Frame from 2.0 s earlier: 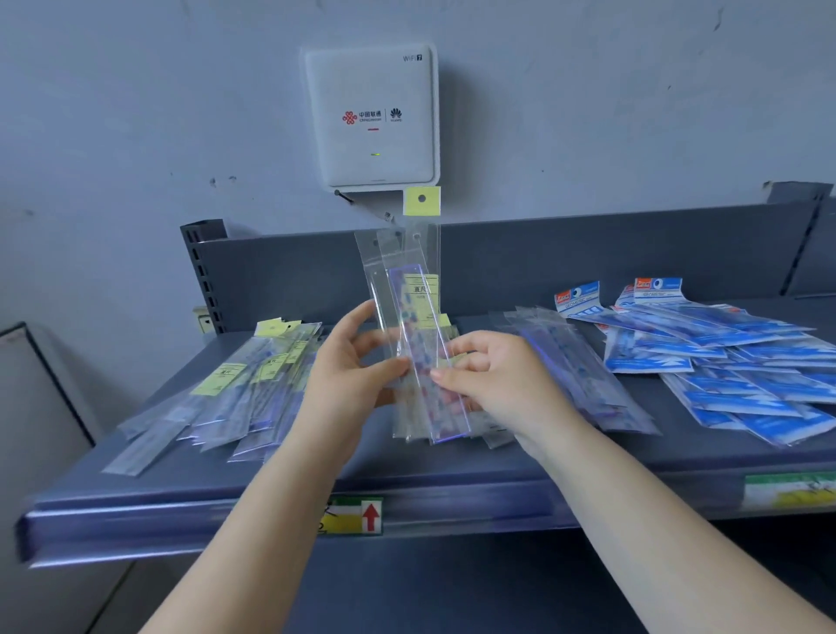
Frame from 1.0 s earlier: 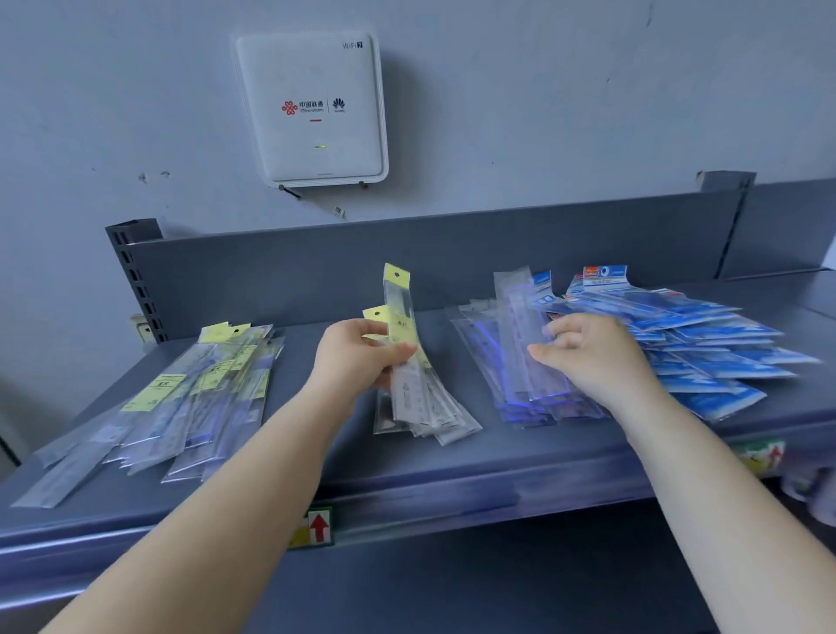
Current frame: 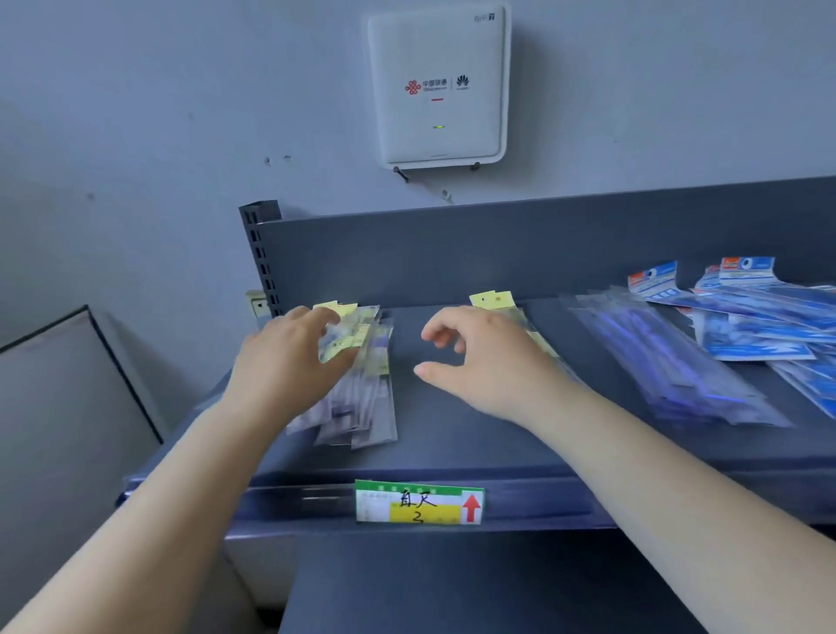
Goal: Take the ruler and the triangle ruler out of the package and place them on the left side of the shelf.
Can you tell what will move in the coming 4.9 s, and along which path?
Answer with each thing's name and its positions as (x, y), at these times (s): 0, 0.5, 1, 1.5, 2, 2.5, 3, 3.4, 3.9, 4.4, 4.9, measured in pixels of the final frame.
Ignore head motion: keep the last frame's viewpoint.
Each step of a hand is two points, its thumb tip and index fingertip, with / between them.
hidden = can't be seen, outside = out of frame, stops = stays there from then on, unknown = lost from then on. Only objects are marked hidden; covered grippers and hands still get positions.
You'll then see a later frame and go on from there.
bunch of mixed packaged rulers: (342, 373) (306, 374) (310, 374) (336, 361) (373, 319) (439, 281) (473, 294) (444, 285) (503, 303) (566, 313) (624, 315)
ruler in yellow-label sleeve: (268, 386) (266, 386) (308, 382) (344, 367) (384, 325) (458, 288) (545, 300) (556, 367) hidden hidden hidden
clear ruler in clear sleeve: hidden hidden hidden hidden hidden hidden hidden hidden (533, 265) (622, 309) (681, 348)
left hand: (355, 340)/(339, 312) (286, 365)/(287, 348) (294, 349)/(308, 341) (328, 358)/(346, 326) (355, 325)/(346, 285) (467, 339)/(431, 267) (482, 341)/(441, 278) (459, 329)/(418, 272) (525, 362)/(502, 292) (539, 325)/(544, 281) (600, 319)/(589, 281)
right hand: (411, 359)/(416, 333) (334, 368)/(368, 337) (353, 337)/(355, 336) (340, 361)/(352, 329) (383, 327)/(389, 300) (447, 281)/(453, 249) (525, 293)/(520, 271) (535, 332)/(550, 288) (488, 298)/(519, 292) (615, 294)/(617, 282) (666, 296)/(661, 288)

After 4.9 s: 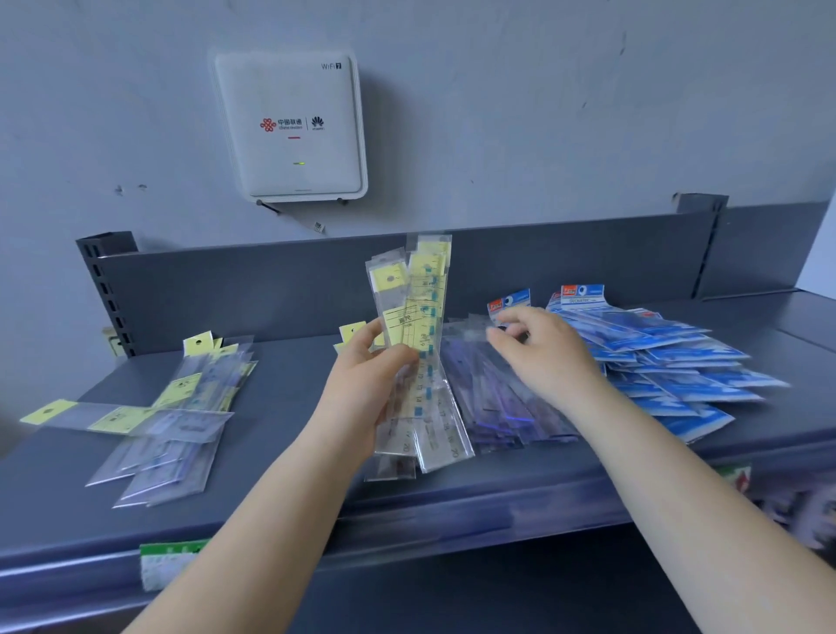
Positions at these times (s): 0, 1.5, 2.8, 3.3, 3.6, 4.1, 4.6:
bunch of mixed packaged rulers: (418, 350) (345, 347) hidden hidden hidden hidden hidden
few rulers in yellow-label sleeves: hidden (353, 351) (380, 356) (382, 414) hidden hidden hidden
ruler in yellow-label sleeve: hidden hidden (278, 326) (326, 326) (364, 327) hidden hidden
purple ruler in clear sleeve: hidden hidden (194, 329) (235, 343) (254, 348) (288, 318) (450, 325)
purple ruler in clear sleeve: hidden hidden (208, 342) (247, 356) (264, 358) (342, 361) (512, 326)
left hand: (419, 352)/(414, 315) (344, 390)/(333, 314) (244, 357)/(200, 319) (277, 363)/(236, 316) (273, 363)/(263, 322) (339, 353)/(304, 320) (475, 339)/(459, 303)
right hand: (485, 326)/(488, 318) (359, 366)/(353, 346) (388, 354)/(396, 330) (317, 331)/(325, 326) (350, 339)/(348, 332) (351, 364)/(358, 349) (529, 328)/(528, 307)

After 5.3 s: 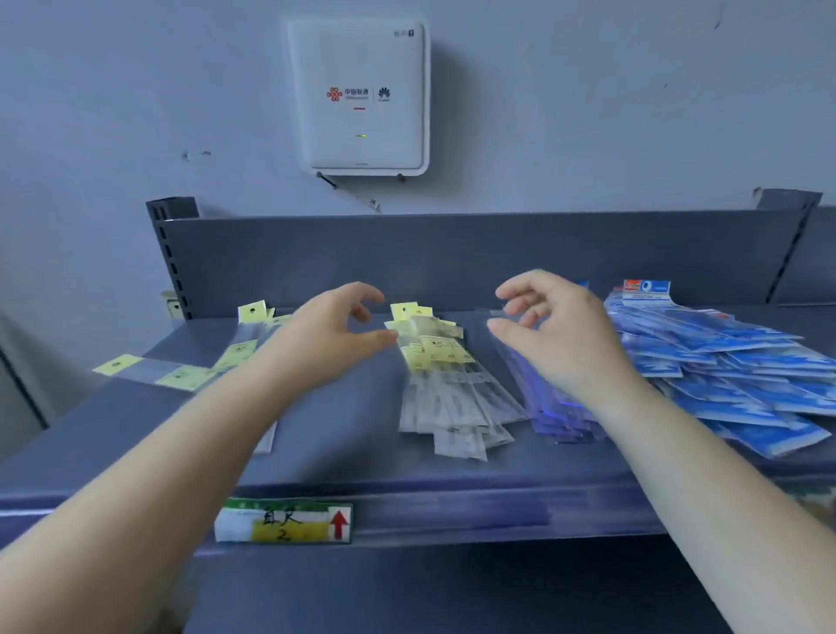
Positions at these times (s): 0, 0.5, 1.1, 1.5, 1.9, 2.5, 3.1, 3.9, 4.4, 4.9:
small bunch of packaged rulers: (242, 359) (254, 384) (265, 384) (285, 373) (289, 341) (331, 310) (342, 342) (339, 326) (387, 313) (445, 321)
ruler in yellow-label sleeve: (189, 378) (216, 374) (242, 374) (258, 366) (264, 336) (311, 309) (387, 336) (428, 375) hidden hidden
clear ruler in clear sleeve: hidden hidden hidden hidden hidden (341, 309) (367, 303) (362, 308) (486, 285) (539, 354)
left hand: (397, 325)/(386, 296) (198, 384)/(205, 354) (187, 324)/(213, 330) (209, 344)/(217, 343) (223, 343)/(238, 334) (311, 355)/(310, 311) (342, 365)/(348, 334) (338, 354)/(339, 318) (394, 352)/(391, 305) (457, 360)/(445, 308)
right hand: (486, 321)/(492, 300) (242, 401)/(263, 365) (262, 349)/(274, 345) (244, 348)/(242, 354) (253, 332)/(252, 326) (294, 331)/(307, 296) (374, 345)/(383, 321) (379, 326)/(397, 305) (476, 308)/(476, 289) (492, 314)/(512, 293)

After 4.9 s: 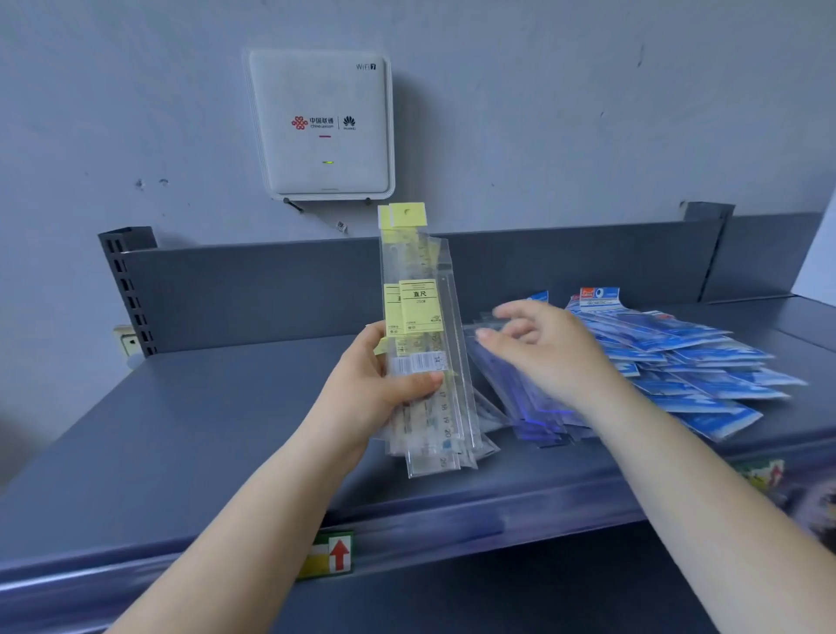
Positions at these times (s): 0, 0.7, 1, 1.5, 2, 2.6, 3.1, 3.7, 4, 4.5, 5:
small bunch of packaged rulers: (425, 340) (339, 356) (305, 350) (361, 337) (398, 342) (358, 346) (344, 347) (328, 347) (388, 340) (447, 338) (460, 339)
ruler in yellow-label sleeve: hidden (387, 330) (427, 338) (442, 399) hidden hidden hidden hidden hidden hidden hidden
clear ruler in clear sleeve: hidden hidden (346, 341) (433, 338) (552, 374) hidden hidden hidden hidden hidden hidden
pair of rulers in yellow-label sleeves: hidden hidden hidden (357, 337) (396, 342) (402, 327) (409, 327) (438, 390) hidden hidden hidden
purple ruler in clear sleeve: hidden hidden hidden hidden hidden (362, 359) (353, 360) (349, 350) (416, 347) (548, 320) hidden
left hand: (441, 379)/(425, 329) (353, 383)/(351, 336) (322, 376)/(315, 331) (381, 371)/(375, 319) (419, 370)/(403, 316) (363, 380)/(363, 313) (354, 380)/(341, 318) (347, 373)/(323, 319) (413, 365)/(389, 317) (467, 370)/(441, 316) (481, 361)/(465, 335)
right hand: (471, 332)/(486, 310) (385, 351)/(382, 336) (428, 348)/(433, 331) (442, 358)/(445, 346) (532, 342)/(545, 330) (398, 370)/(411, 333) (413, 366)/(419, 330) (440, 377)/(453, 352) (394, 385)/(408, 359) (549, 339)/(551, 328) (471, 368)/(479, 332)

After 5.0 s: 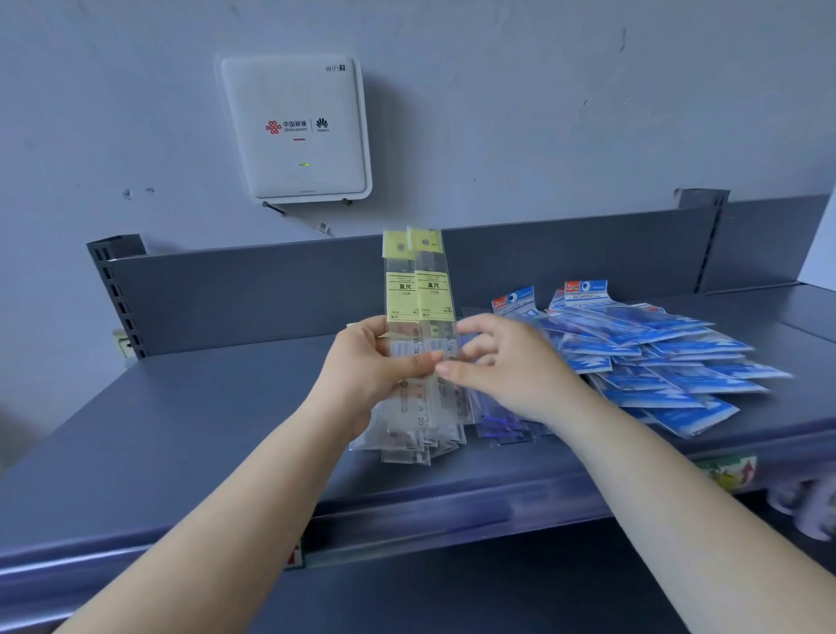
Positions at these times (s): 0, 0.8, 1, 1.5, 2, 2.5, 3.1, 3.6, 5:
small bunch of packaged rulers: (421, 337) (394, 386) hidden hidden hidden hidden hidden hidden hidden
stack of yellow-label rulers: (411, 412) (401, 393) (394, 391) (335, 395) (301, 404) (313, 390) (279, 319) (252, 285) (249, 397)
left hand: (440, 359)/(428, 333) (364, 351)/(367, 353) (364, 373)/(366, 361) (318, 389)/(334, 366) (263, 388)/(280, 380) (274, 385)/(305, 382) (273, 341)/(278, 316) (257, 322)/(230, 234) (182, 387)/(189, 293)
right hand: (428, 366)/(442, 329) (401, 392)/(423, 349) (388, 399)/(407, 366) (310, 400)/(339, 366) (334, 363)/(353, 375) (320, 390)/(309, 387) (293, 361)/(291, 333) (265, 319)/(314, 219) (300, 407)/(249, 344)

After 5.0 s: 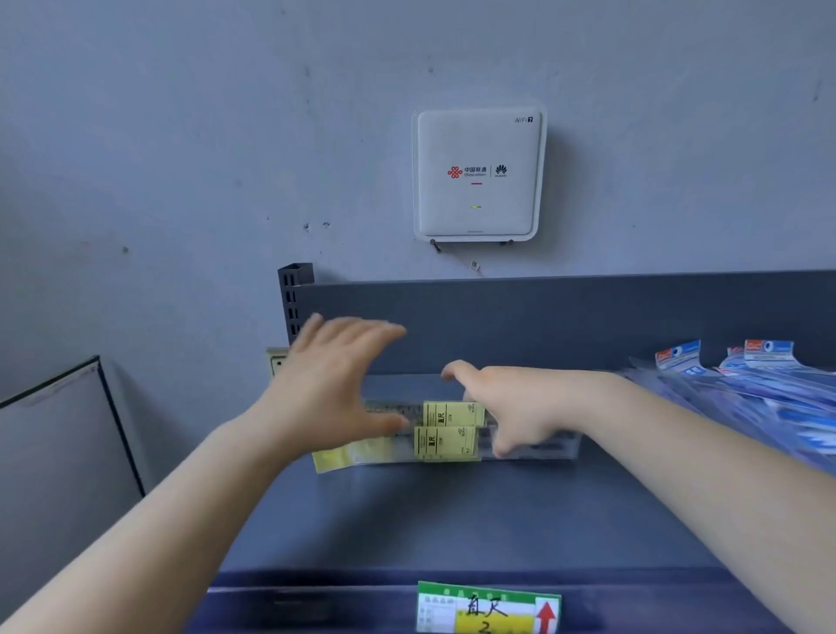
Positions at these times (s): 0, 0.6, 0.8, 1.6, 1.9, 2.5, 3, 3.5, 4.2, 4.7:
stack of yellow-label rulers: (448, 434) (453, 432) (456, 434) (447, 435) (439, 434) (432, 440) (450, 439) (457, 439) (446, 440) (443, 441)
ruler in yellow-label sleeve: hidden hidden hidden (569, 367) (548, 432) (468, 446) hidden hidden hidden hidden
left hand: (417, 419)/(407, 325) (427, 455)/(412, 417) (431, 459)/(418, 419) (425, 450)/(408, 418) (423, 458)/(426, 409) (407, 468)/(442, 407) (429, 449)/(449, 391) (445, 438)/(446, 372) (444, 436)/(451, 386) (432, 441)/(442, 400)
right hand: (496, 450)/(439, 378) (517, 451)/(503, 377) (522, 438)/(503, 381) (670, 367)/(663, 367) (642, 420)/(635, 422) (543, 435)/(560, 413) (502, 437)/(482, 386) (491, 441)/(463, 395) (530, 444)/(513, 384) (461, 460)/(465, 438)

